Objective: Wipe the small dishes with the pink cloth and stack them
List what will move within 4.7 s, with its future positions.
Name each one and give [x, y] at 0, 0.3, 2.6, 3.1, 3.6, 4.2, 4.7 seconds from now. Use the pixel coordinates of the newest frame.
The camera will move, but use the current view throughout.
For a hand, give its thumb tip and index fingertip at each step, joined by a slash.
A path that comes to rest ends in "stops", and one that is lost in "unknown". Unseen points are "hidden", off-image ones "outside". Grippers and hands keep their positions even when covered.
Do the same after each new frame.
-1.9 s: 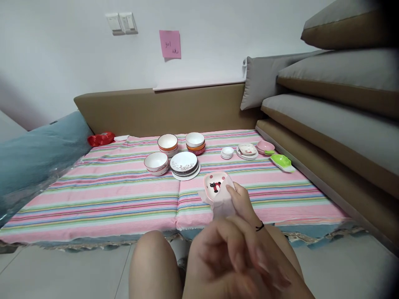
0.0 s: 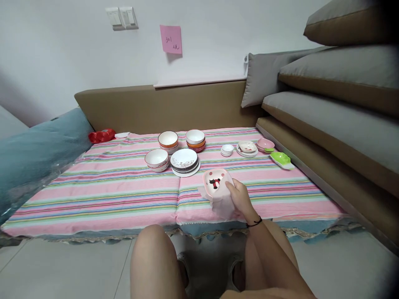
pink square dish with cat picture: [216, 184] [216, 183] [214, 183] [215, 179] [210, 182] [206, 189] [204, 190]
pale pink cloth: [224, 203] [224, 199] [222, 202] [219, 196] [215, 199] [215, 201] [212, 207]
right hand: [227, 181]/[225, 186] [227, 181]/[226, 187] [224, 181]/[225, 188] [223, 179]/[222, 184] [218, 182]/[219, 186] [213, 187]/[220, 192] [208, 187]/[203, 182]

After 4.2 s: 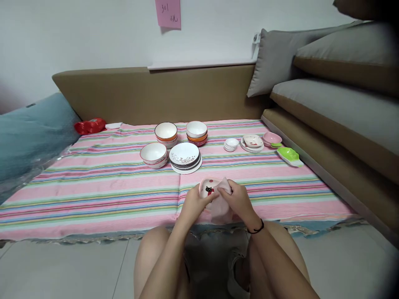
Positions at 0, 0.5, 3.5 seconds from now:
pink square dish with cat picture: [212, 190] [209, 192] [200, 201]
pale pink cloth: [221, 204] [219, 211] [213, 202]
left hand: [218, 193]/[213, 190] [219, 199]/[213, 190] [195, 195]/[196, 196]
right hand: [219, 188]/[227, 194] [214, 189]/[208, 182] unknown

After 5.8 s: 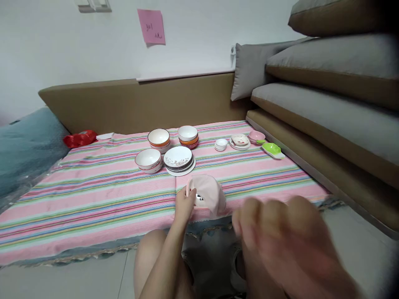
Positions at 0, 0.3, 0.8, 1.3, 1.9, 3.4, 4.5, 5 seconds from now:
pink square dish with cat picture: [199, 195] [199, 193] [199, 190] [200, 193] [192, 182] [203, 184] hidden [210, 185]
pale pink cloth: [211, 194] [209, 191] [211, 195] [210, 197] [203, 186] [210, 188] hidden hidden
left hand: [196, 188]/[194, 194] [194, 188]/[194, 194] [191, 179]/[195, 190] [196, 179]/[196, 193] [178, 180]/[185, 180] [200, 181]/[196, 177] [186, 174]/[192, 184] [214, 201]/[207, 170]
right hand: [255, 216]/[239, 229] [209, 172]/[204, 174] [207, 178]/[201, 175] [203, 181]/[206, 187] [205, 175]/[198, 172] [212, 171]/[202, 173] unknown

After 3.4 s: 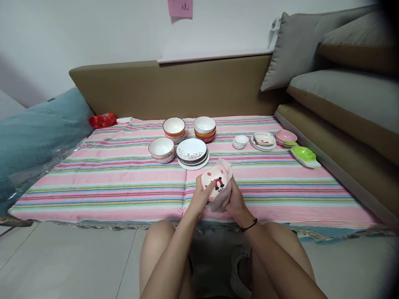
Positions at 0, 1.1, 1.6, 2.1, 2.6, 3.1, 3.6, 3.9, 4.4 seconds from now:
pink square dish with cat picture: [216, 184] hidden [225, 187] [217, 184] [213, 191] [217, 184] [205, 179] [215, 181] [213, 183]
pale pink cloth: [224, 190] hidden hidden [231, 201] [222, 203] [228, 204] [219, 207] [224, 207] [231, 203]
left hand: [213, 180]/[208, 174] [199, 171]/[205, 183] [226, 205]/[223, 170] [230, 201]/[209, 167] [206, 179]/[223, 183] [232, 201]/[206, 167] [219, 182]/[192, 168] [202, 173]/[202, 172] [200, 175]/[208, 190]

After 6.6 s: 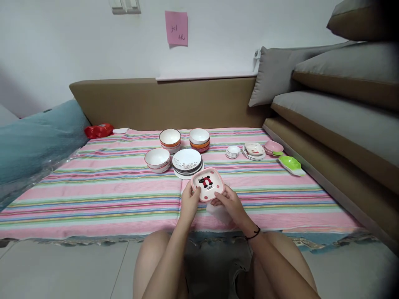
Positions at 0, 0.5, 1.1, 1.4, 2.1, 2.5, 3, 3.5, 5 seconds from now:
pink square dish with cat picture: [207, 184] [209, 181] [214, 188] [210, 187] [212, 187] [211, 187] [213, 189] [215, 198] [215, 196]
left hand: [202, 186]/[200, 178] [201, 181]/[199, 173] [209, 189]/[209, 208] [207, 189]/[212, 205] [207, 196]/[212, 207] [205, 196]/[210, 206] [209, 198]/[214, 207] [205, 194]/[207, 192] [206, 200]/[207, 200]
right hand: [214, 191]/[213, 189] [217, 186]/[214, 190] [214, 190]/[215, 196] [215, 191]/[215, 193] [217, 190]/[219, 197] [218, 193]/[218, 196] [221, 191]/[220, 193] [220, 189]/[221, 194] [224, 188]/[224, 194]

